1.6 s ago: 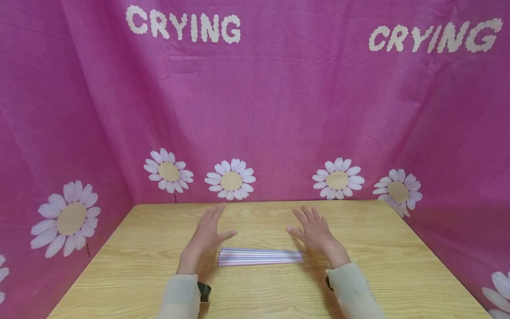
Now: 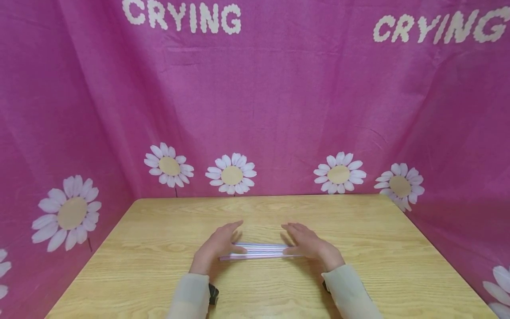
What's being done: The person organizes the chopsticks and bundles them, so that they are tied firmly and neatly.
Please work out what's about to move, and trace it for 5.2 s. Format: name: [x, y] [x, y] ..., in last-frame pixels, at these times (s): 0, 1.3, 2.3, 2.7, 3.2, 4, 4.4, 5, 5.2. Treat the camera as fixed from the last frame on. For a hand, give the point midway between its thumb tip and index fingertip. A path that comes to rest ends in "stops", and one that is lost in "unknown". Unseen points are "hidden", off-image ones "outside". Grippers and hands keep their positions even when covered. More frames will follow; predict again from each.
left hand: [248, 233] [249, 243] [248, 247] [247, 247] [247, 249] stops
right hand: [285, 235] [284, 241] [287, 247] [287, 247] [286, 247] [286, 247] [288, 248] [287, 253] [287, 253]

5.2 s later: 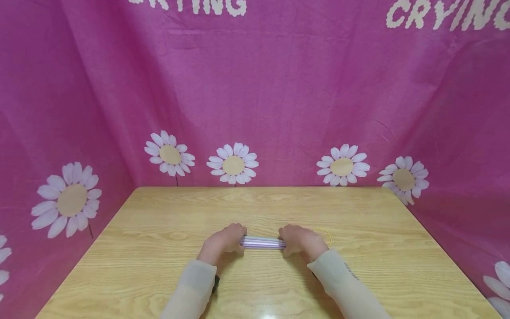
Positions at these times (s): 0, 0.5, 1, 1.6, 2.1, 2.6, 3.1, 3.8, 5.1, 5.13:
bunch of white and lilac chopsticks: [262, 243] [262, 242] [262, 240] [260, 233] [259, 228] [258, 221] [258, 219] [257, 216] stops
left hand: [247, 242] [247, 244] [248, 240] [246, 230] [245, 223] [245, 216] [244, 210] [242, 208] [240, 204] [240, 204]
right hand: [288, 245] [286, 245] [283, 241] [280, 232] [279, 230] [280, 219] [280, 215] [279, 212] [274, 205] [275, 202]

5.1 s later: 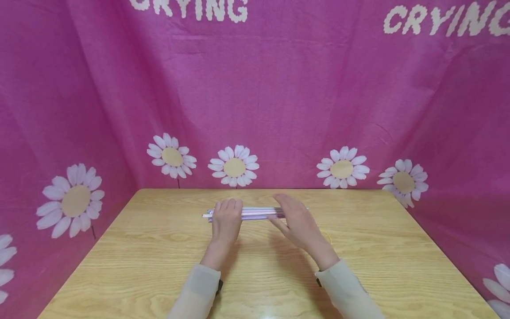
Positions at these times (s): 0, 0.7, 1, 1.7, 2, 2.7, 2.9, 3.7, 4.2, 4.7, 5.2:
right hand: [276, 203] [312, 182] [309, 184] [299, 187] [291, 187] [292, 188] [294, 189] [310, 191] [320, 216] [324, 229] [323, 226]

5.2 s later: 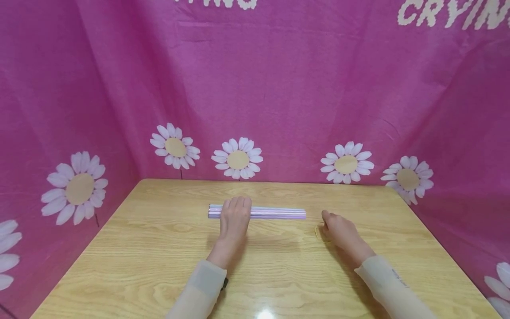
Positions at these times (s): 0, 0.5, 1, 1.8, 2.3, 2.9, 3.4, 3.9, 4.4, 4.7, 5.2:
yellow rubber band: [323, 232] [331, 228] [332, 221] [304, 216] [289, 215] [286, 228] [284, 245] [281, 245] [282, 239] [291, 233] [297, 223]
right hand: [326, 221] [330, 225] [332, 215] [306, 204] [293, 215] [284, 243] [279, 280] [270, 278] [268, 265] [273, 256] [280, 241]

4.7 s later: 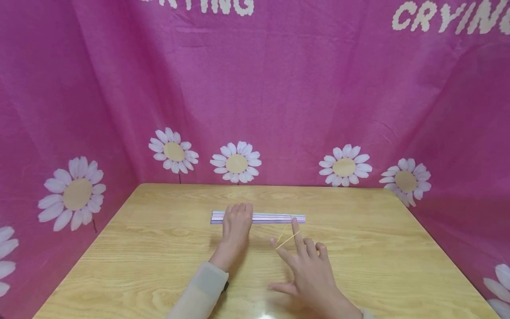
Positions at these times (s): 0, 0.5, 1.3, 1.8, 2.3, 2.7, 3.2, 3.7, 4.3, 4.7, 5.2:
yellow rubber band: [289, 236] [296, 227] [301, 216] [301, 219] [295, 219] [290, 220] [281, 229] [279, 229] [284, 222] [289, 217] [297, 214]
right hand: [272, 259] [278, 244] [303, 214] [313, 205] [305, 202] [293, 220] [276, 256] [272, 252] [269, 240] [277, 224] [306, 200]

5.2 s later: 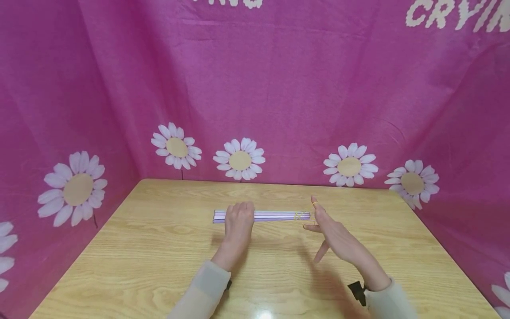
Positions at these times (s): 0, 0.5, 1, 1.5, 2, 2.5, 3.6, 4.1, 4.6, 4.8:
yellow rubber band: [304, 215] [302, 218] [292, 221] [291, 230] [292, 225] [302, 215] [304, 221] [298, 216] stops
right hand: [313, 201] [314, 199] [291, 227] [286, 257] [288, 242] [293, 225] [313, 205] [305, 214] [298, 222] [298, 224]

